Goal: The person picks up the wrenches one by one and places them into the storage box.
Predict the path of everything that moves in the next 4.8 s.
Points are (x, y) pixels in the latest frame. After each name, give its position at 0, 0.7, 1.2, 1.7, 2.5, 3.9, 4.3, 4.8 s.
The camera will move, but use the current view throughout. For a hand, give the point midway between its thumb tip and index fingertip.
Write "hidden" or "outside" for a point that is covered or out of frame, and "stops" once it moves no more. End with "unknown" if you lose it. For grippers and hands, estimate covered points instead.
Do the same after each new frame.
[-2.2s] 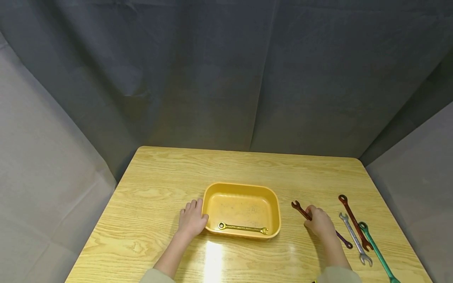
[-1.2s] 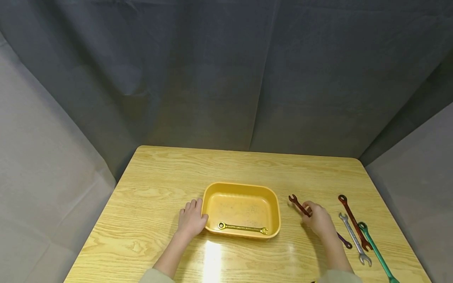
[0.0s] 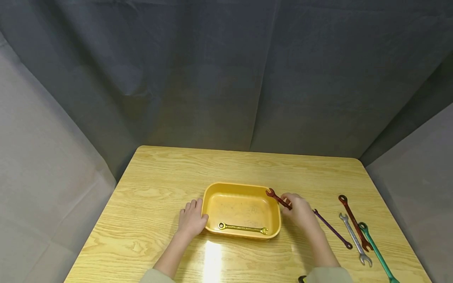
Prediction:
red combination wrench: (289, 207) (268, 205) (262, 205) (253, 206) (244, 208) (237, 215) stops
right hand: (288, 202) (268, 201) (260, 202) (251, 203) (242, 204) (236, 212) (235, 214) (235, 215)

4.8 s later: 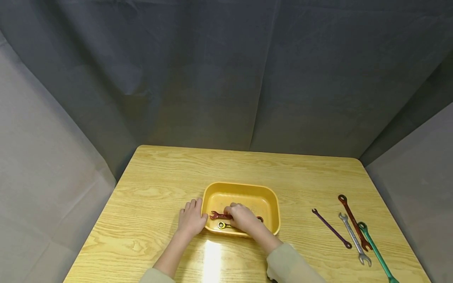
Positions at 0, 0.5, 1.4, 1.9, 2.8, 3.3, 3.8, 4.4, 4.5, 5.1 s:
right hand: (235, 215) (235, 217) (236, 217) (234, 214) (249, 198) (261, 195) (273, 192) (287, 193) (289, 193) (302, 199)

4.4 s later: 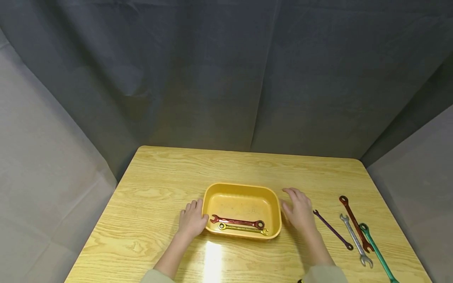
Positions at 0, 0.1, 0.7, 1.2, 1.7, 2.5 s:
right hand: (288, 194) (289, 194) (303, 199) (312, 204) (319, 208) (324, 213)

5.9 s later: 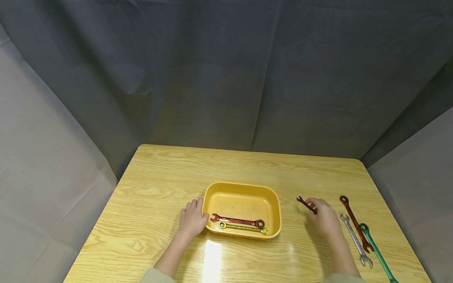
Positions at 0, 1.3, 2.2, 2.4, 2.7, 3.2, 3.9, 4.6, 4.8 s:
purple combination wrench: hidden (283, 205) (265, 203) (262, 203) (257, 203) (249, 206) (241, 209) (239, 211) (239, 212)

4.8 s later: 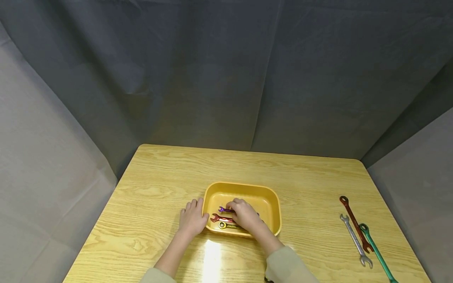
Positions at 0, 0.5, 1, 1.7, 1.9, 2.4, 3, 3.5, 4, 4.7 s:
right hand: (237, 209) (238, 211) (239, 213) (239, 212) (239, 212) (239, 209) (249, 202) (263, 196) (278, 195) (302, 198)

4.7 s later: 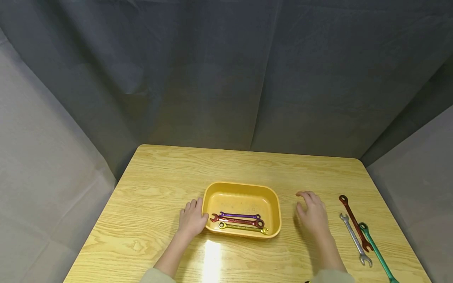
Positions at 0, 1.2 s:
right hand: (301, 197) (333, 207)

